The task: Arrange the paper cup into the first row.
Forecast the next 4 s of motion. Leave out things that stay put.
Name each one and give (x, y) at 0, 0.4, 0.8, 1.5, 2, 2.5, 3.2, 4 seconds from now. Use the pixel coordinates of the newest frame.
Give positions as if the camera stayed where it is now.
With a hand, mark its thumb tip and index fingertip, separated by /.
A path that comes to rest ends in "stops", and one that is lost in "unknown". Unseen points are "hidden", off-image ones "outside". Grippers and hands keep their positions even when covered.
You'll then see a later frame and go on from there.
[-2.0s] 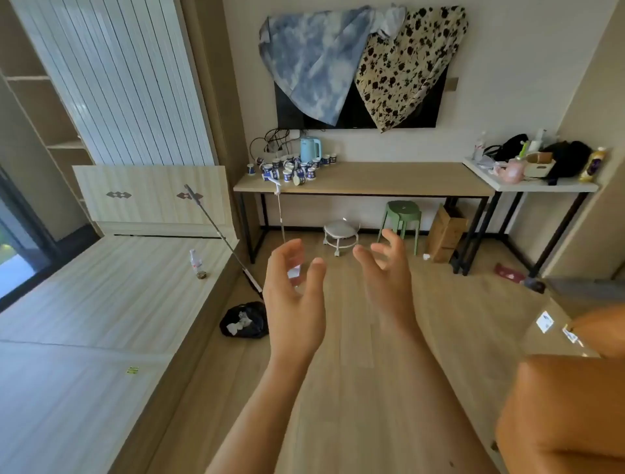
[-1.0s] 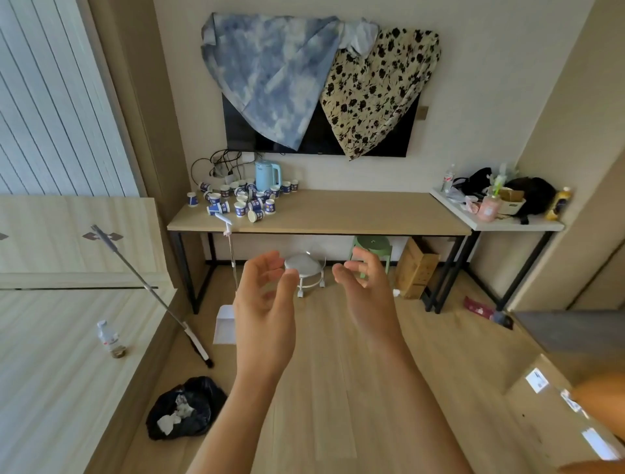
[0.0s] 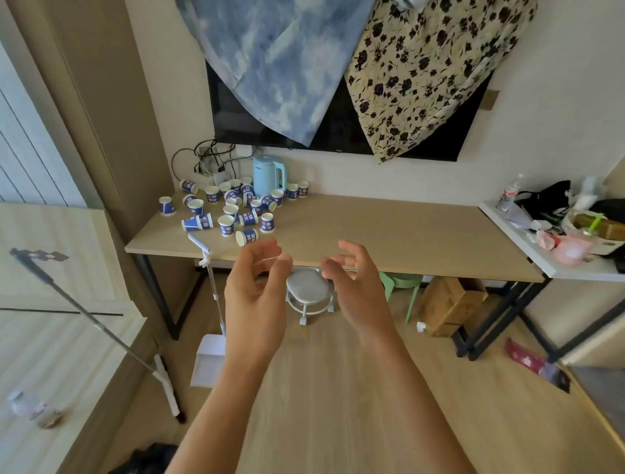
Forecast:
blue and white paper cup: (267, 222) (267, 222) (267, 222) (267, 222) (267, 222) (264, 221) (281, 212) (301, 192)
blue and white paper cup: (246, 237) (246, 237) hidden hidden hidden (254, 234) (256, 201) (287, 194)
left hand: (283, 257)/(283, 244) (258, 193)/(258, 188) (259, 181)/(261, 178) (278, 174)/(275, 176) (262, 210)/(250, 204) (252, 238)/(248, 229) (257, 197)/(250, 206) (290, 202)/(289, 198)
right hand: (326, 260)/(337, 242) (295, 203)/(306, 196) (289, 190)/(298, 187) (284, 185)/(287, 186) (273, 202)/(279, 199) (267, 223)/(265, 212) (279, 211)/(287, 211) (299, 194)/(303, 194)

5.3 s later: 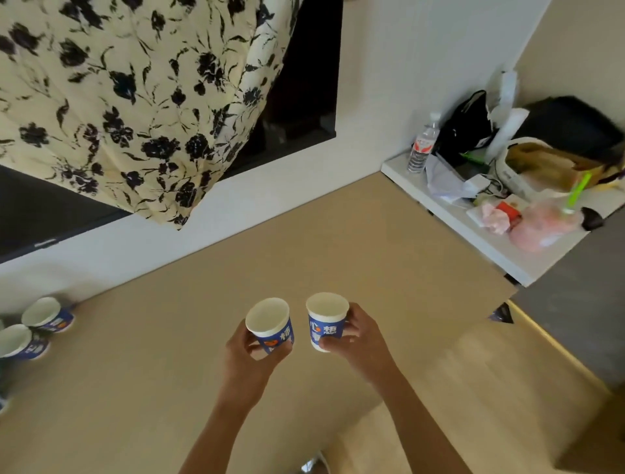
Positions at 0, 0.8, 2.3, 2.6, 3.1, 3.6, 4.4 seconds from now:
blue and white paper cup: (327, 320) (313, 229) (280, 209) stops
blue and white paper cup: (271, 325) (292, 257) (288, 235) (286, 235) (309, 225) (312, 202) (309, 198)
left hand: (290, 346)/(276, 318) (312, 264)/(290, 250) (307, 240)/(284, 228) (306, 239)/(280, 229) (323, 235)/(297, 221) (315, 244)/(290, 235) (309, 244)/(290, 242)
right hand: (320, 344)/(329, 312) (307, 246)/(315, 229) (282, 225)/(286, 211) (298, 232)/(303, 216) (314, 226)/(301, 214) (307, 208)/(315, 196) (299, 231)/(312, 217)

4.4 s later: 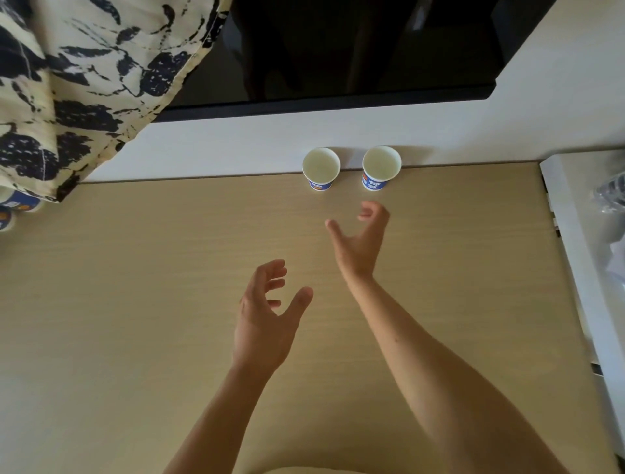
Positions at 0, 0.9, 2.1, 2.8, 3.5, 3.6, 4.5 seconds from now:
left hand: (309, 287)/(285, 263) (259, 289)/(242, 270) outside outside outside outside outside
right hand: (330, 223)/(363, 208) (304, 180)/(334, 169) (41, 446)/(66, 398) outside outside outside outside

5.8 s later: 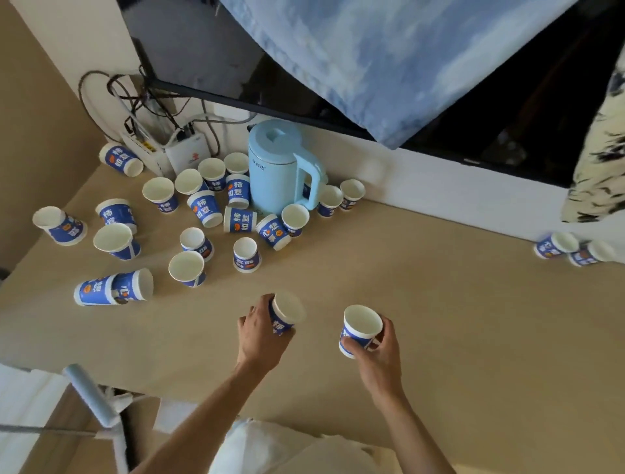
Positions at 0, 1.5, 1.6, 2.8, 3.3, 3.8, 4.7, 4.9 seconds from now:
blue and white paper cup: (359, 329) outside outside outside (622, 260) stops
blue and white paper cup: (284, 313) outside outside outside outside outside outside outside
left hand: (293, 331)/(278, 301) outside outside outside outside outside outside outside
right hand: (344, 342)/(364, 317) outside outside (616, 272)/outside (621, 273)/outside outside outside outside

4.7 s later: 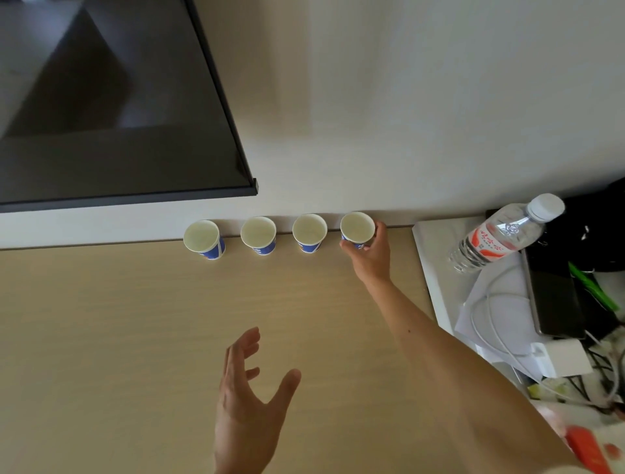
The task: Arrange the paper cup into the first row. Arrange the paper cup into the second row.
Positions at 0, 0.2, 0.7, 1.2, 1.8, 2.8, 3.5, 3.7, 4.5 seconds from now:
left hand: (301, 377)/(264, 332) (296, 377)/(261, 334) (295, 388)/(257, 346) outside outside outside outside outside outside
right hand: (342, 242)/(364, 227) (343, 241)/(365, 226) (351, 270)/(385, 248) (263, 431)/(293, 388) outside outside outside outside outside

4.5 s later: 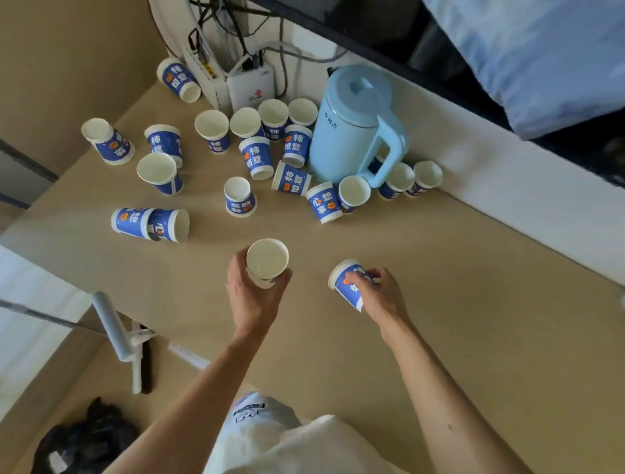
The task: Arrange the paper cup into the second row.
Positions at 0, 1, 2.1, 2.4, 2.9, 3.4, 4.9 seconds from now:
blue and white paper cup: (353, 284) outside outside outside outside outside outside
blue and white paper cup: (267, 262) outside outside outside outside outside outside
left hand: (288, 271)/(259, 253) outside outside outside outside outside outside
right hand: (345, 276)/(359, 277) outside outside outside outside outside outside

